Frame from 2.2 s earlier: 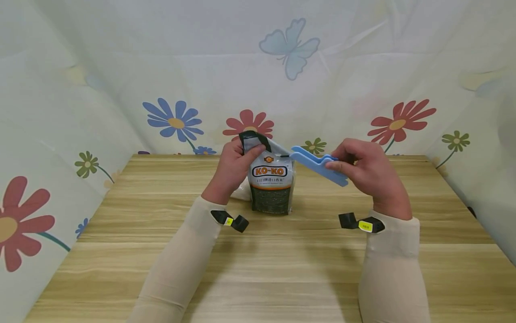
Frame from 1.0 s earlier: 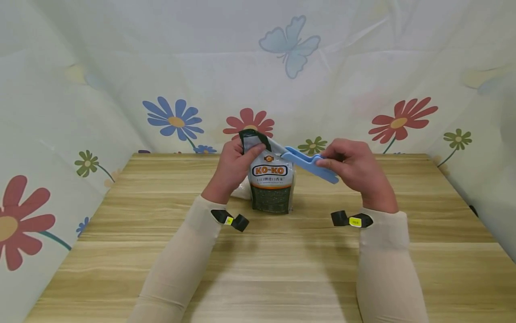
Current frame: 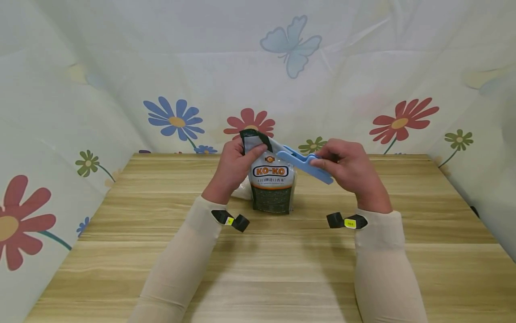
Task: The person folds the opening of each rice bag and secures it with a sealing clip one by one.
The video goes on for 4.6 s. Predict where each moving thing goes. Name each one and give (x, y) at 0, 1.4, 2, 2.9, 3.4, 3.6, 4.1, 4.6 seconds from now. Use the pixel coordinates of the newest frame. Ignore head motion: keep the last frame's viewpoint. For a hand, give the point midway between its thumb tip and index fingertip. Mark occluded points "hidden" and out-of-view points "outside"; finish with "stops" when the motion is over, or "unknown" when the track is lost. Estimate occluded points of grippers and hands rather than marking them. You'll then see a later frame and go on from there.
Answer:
blue sealing clip: (305, 164) (297, 161) (293, 160) (289, 160) (287, 158) stops
left hand: (262, 144) (264, 148) (265, 149) (267, 151) stops
right hand: (308, 163) (300, 161) (297, 160) (294, 160) (292, 159) stops

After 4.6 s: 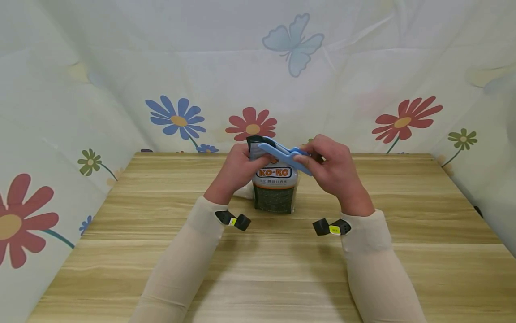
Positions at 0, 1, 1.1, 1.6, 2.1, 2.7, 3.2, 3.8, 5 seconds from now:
blue sealing clip: (285, 156) (283, 154) (283, 154) (281, 153) (280, 153) (279, 153) (278, 153) (277, 150) (273, 144)
right hand: (291, 157) (288, 156) (288, 156) (286, 156) (286, 156) (284, 157) (284, 156) (283, 156) (285, 149)

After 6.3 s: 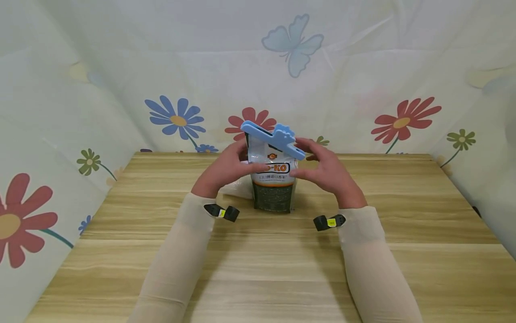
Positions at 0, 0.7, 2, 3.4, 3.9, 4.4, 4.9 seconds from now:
green and silver KO-KO rice bag: (272, 175) (272, 175) (274, 175) (288, 176) (296, 179) stops
blue sealing clip: (273, 140) (273, 140) (276, 140) (291, 133) (299, 132) stops
left hand: (263, 155) (262, 173) (264, 172) (276, 169) (280, 166) stops
right hand: (285, 156) (279, 170) (277, 175) (290, 172) (299, 175) (302, 173) (300, 169)

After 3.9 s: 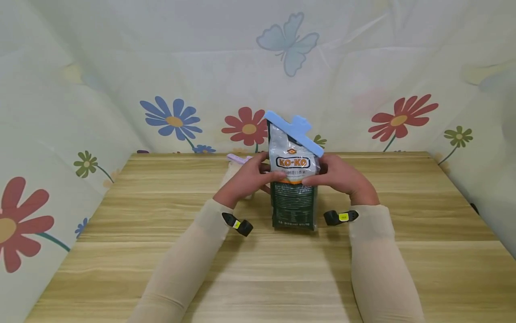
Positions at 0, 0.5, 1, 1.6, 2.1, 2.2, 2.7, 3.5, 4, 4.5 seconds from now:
green and silver KO-KO rice bag: (293, 179) (296, 177) (295, 176) (293, 181) (292, 184) (292, 185) (292, 188) stops
blue sealing clip: (295, 132) (301, 132) (298, 132) (293, 140) (292, 146) (291, 148) (290, 152) (291, 157) stops
left hand: (277, 165) (279, 163) (278, 163) (275, 166) (273, 168) (273, 169) (272, 170) (274, 175) (274, 177) (281, 185)
right hand: (296, 175) (299, 172) (297, 168) (294, 170) (293, 172) (293, 172) (293, 175) (294, 177) (297, 179) (296, 187)

